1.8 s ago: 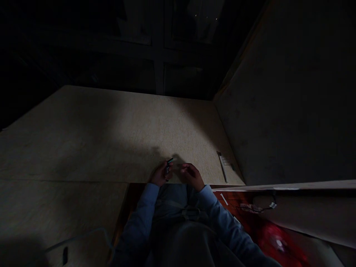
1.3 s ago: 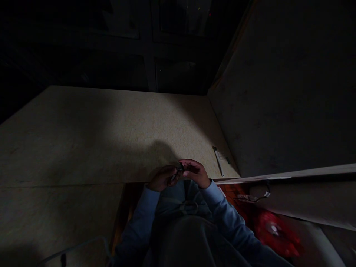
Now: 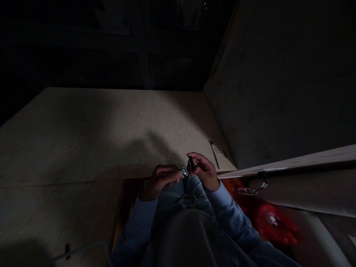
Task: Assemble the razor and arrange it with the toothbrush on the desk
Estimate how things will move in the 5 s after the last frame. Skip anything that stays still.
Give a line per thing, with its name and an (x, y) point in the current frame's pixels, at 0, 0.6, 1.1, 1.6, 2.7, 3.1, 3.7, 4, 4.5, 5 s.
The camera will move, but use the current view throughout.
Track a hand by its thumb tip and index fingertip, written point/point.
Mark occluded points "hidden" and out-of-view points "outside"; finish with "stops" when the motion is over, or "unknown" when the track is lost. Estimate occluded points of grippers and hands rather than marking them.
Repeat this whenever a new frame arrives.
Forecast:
metal razor handle: (182, 173) (172, 167) (145, 163) (151, 161) (160, 157) (158, 154) (166, 157) (171, 155) (178, 161) (182, 155)
black razor head: (191, 162) (185, 165) (183, 165) (181, 164) (199, 154) (209, 160) (204, 168) (201, 160) (198, 150) (186, 155)
left hand: (181, 172)/(181, 181) (173, 163)/(176, 167) (146, 153)/(148, 157) (151, 152)/(151, 154) (159, 149)/(161, 152) (158, 147)/(159, 147) (166, 149)/(166, 150) (171, 148)/(171, 149) (180, 152)/(179, 154) (181, 157)/(185, 154)
right hand: (194, 170)/(186, 155) (186, 172)/(181, 160) (183, 171)/(181, 159) (180, 170)/(180, 159) (199, 160)/(195, 151) (208, 165)/(206, 157) (203, 172)/(202, 162) (201, 166)/(199, 158) (197, 155)/(197, 150) (186, 160)/(185, 151)

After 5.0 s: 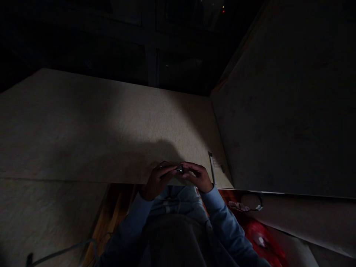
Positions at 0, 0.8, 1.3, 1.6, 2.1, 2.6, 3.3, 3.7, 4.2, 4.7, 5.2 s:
metal razor handle: (177, 170) (179, 173) (178, 173) (178, 171) (180, 166) (175, 166) (155, 159) (143, 155) (151, 155) (160, 153) (160, 158)
black razor head: (181, 169) (182, 172) (181, 173) (182, 171) (184, 164) (179, 163) (159, 155) (145, 150) (154, 150) (162, 148) (162, 147)
toothbrush: (212, 169) (212, 169) (212, 169) (212, 169) (212, 169) (212, 169) (209, 166) (196, 163) (189, 162) (188, 163) (190, 166)
clear plastic blade case: (216, 162) (216, 162) (216, 162) (216, 162) (216, 162) (216, 162) (208, 158) (195, 154) (185, 152) stops
left hand: (176, 171)/(180, 169) (175, 173)/(182, 170) (173, 172)/(178, 172) (174, 169)/(177, 171) (177, 165)/(180, 165) (180, 164)/(175, 168) (159, 157)/(158, 160) (146, 152)/(145, 154) (153, 153)/(153, 153) (164, 152)/(163, 149) (182, 156)/(181, 149)
right hand: (181, 176)/(181, 165) (182, 178)/(181, 169) (180, 178)/(178, 168) (181, 177)/(179, 164) (185, 169)/(183, 160) (223, 165)/(220, 161) (212, 164)/(211, 160) (200, 162)/(197, 159) (188, 159)/(184, 156) (188, 158)/(186, 153) (188, 161)/(186, 161)

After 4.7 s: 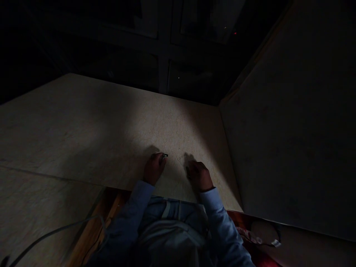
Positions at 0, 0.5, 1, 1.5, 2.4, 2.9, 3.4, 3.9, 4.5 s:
left hand: (166, 159)/(165, 156) (185, 165)/(184, 157) (184, 169)/(178, 158) (185, 171)/(181, 161) (184, 171)/(182, 162) (184, 171)/(182, 163) (183, 169)/(181, 162) (184, 171)/(182, 162) (182, 170)/(182, 168)
right hand: (191, 168)/(189, 163) (191, 172)/(189, 171) (189, 170)/(187, 171) (191, 167)/(188, 166) (184, 167)/(180, 166) (182, 168)/(176, 168) (184, 169)/(180, 168) (185, 168)/(181, 166) (185, 170)/(183, 169)

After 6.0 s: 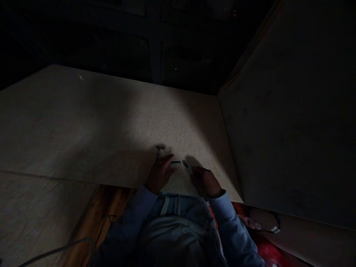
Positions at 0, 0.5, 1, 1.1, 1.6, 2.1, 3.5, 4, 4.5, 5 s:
toothbrush: (192, 173) (169, 173) (165, 165) (166, 165) (162, 166) stops
clear plastic blade case: (175, 162) (144, 156) stops
left hand: (175, 167)/(174, 156) (141, 160)/(143, 151) (150, 162)/(152, 153) (154, 164)/(155, 156) (157, 166)/(156, 161) (153, 166)/(154, 161) (132, 154)/(133, 153) (134, 154)/(135, 154) (136, 154)/(137, 152) (137, 154)/(138, 152)
right hand: (193, 175)/(191, 178) (169, 169)/(171, 169) (167, 158)/(167, 157) (168, 158)/(167, 156) (166, 160)/(165, 164) (164, 158)/(162, 156) (206, 160)/(204, 158) stops

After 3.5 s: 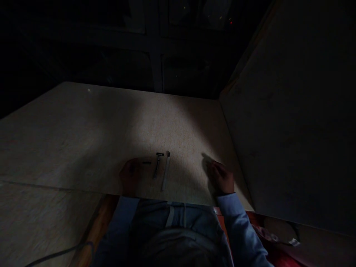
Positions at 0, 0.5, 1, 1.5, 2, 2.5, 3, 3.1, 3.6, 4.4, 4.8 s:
left hand: (136, 162)/(138, 161) (139, 162)/(140, 161) (140, 162)/(141, 160) (141, 162)/(142, 160) (141, 163)/(142, 160) (140, 164)/(142, 161) (141, 165)/(142, 162) (139, 165)/(141, 162) (134, 167)/(135, 158) (147, 172)/(136, 160) (148, 171)/(137, 160)
right hand: (211, 166)/(209, 163) (210, 164)/(208, 162) (210, 165)/(208, 162) (210, 165)/(208, 162) (211, 165)/(208, 162) (211, 166)/(208, 162) (210, 167)/(208, 161) (209, 167)/(208, 159) (201, 171)/(206, 158) stops

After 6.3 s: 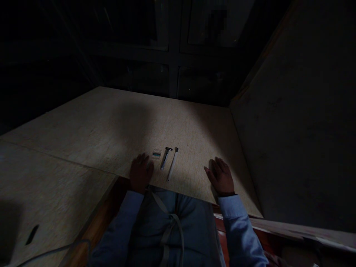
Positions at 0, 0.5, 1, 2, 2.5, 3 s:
left hand: (152, 163)/(151, 157) (152, 164)/(151, 157) (152, 164)/(150, 157) (152, 165)/(151, 158) (157, 166)/(158, 161) (167, 161)/(166, 160)

